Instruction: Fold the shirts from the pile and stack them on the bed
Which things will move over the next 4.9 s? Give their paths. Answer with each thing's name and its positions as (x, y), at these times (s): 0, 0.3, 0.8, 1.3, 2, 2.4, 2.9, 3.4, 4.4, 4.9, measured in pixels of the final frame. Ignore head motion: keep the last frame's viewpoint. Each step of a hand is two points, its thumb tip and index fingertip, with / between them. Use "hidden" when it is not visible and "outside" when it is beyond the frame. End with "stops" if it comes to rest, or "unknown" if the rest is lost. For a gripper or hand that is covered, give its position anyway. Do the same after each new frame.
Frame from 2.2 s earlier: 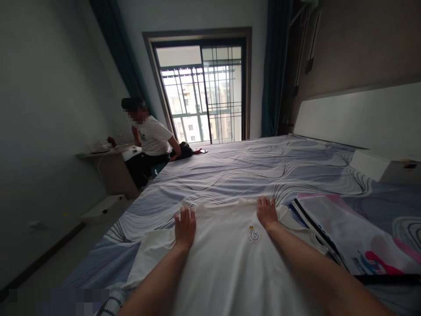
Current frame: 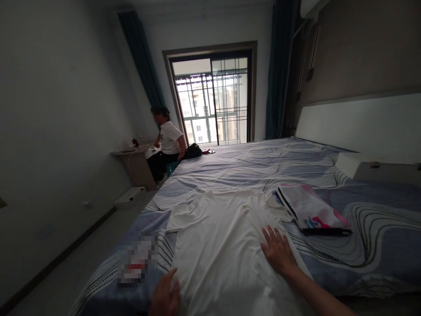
white T-shirt: (230, 259) (232, 250) (228, 238) (224, 234) (227, 245) (228, 247) (231, 248) (234, 246) (232, 245) (228, 248)
left hand: (182, 276)/(185, 262) (205, 242)/(203, 230) (198, 221)/(195, 213) (178, 210)/(170, 213) (183, 203)/(181, 202) (187, 231)/(188, 221) (188, 235)/(190, 222) (195, 236)/(196, 225) stops
right hand: (263, 244)/(263, 230) (261, 241)/(263, 227) (255, 228)/(259, 216) (254, 226)/(259, 214) (256, 227)/(260, 215) (255, 227)/(260, 214) (255, 225)/(259, 213) (277, 198)/(277, 200) unknown

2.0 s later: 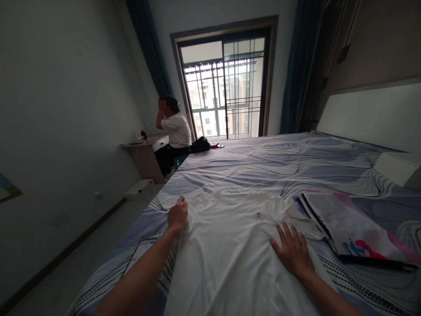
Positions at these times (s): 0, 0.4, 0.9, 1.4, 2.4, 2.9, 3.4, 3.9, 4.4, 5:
white T-shirt: (237, 262) (238, 264) (242, 266) (245, 264) (243, 261) (239, 267) (247, 268) (239, 266) (235, 256) (240, 252)
left hand: (187, 205)/(185, 203) (191, 239)/(192, 227) (191, 244)/(194, 229) (199, 246)/(201, 232) stops
right hand: (272, 241)/(277, 226) (272, 240)/(278, 225) (272, 239)/(277, 224) (302, 208)/(300, 209) unknown

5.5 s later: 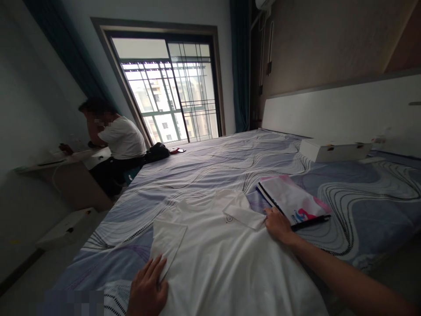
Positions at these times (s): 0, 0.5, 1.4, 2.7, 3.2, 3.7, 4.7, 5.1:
white T-shirt: (220, 259) (220, 260) (212, 267) outside outside outside (218, 276) (219, 282)
right hand: (269, 215)/(264, 210) (263, 216)/(257, 212) (222, 236)/(219, 223) outside unknown

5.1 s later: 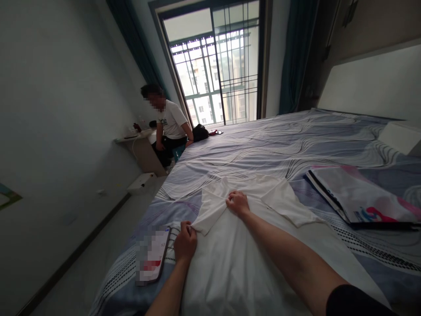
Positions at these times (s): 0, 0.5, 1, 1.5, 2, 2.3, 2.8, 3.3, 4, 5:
white T-shirt: (255, 246) (256, 247) (255, 244) (254, 245) (251, 242) (252, 240) (250, 239) (251, 239) (250, 239) (260, 244)
left hand: (191, 227)/(191, 225) (199, 229)/(203, 222) (205, 235)/(211, 227) (210, 235)/(213, 226) (208, 234)/(213, 229) (207, 234)/(213, 226) (206, 232)/(210, 224) (208, 233)/(212, 227) (212, 235)/(216, 230) (230, 203)/(229, 203)
right hand: (228, 199)/(228, 202) (227, 199)/(228, 202) (227, 199)/(228, 196) (243, 226)/(242, 211) (289, 218)/(286, 215) (292, 215)/(288, 214) (292, 219)/(290, 211) (295, 220)/(289, 216) (293, 221)/(287, 213) (294, 220)/(288, 211)

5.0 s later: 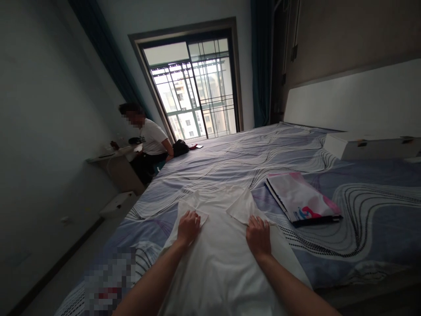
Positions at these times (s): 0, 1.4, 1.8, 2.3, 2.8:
white T-shirt: (222, 255) (219, 248) (218, 242) stops
left hand: (195, 218)/(196, 217) (233, 224)/(236, 212) (235, 218)/(239, 217) (230, 222)/(236, 213) (230, 225)/(238, 218)
right hand: (250, 227)/(247, 219) (260, 227)/(254, 213) (266, 223)/(257, 212) (266, 222)/(258, 214) (273, 231)/(258, 217)

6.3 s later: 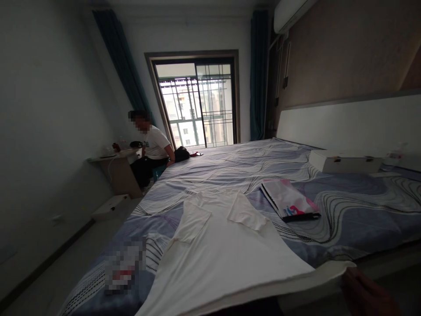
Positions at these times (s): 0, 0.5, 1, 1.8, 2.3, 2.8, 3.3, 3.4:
white T-shirt: hidden hidden (216, 255) (220, 245) (218, 240) stops

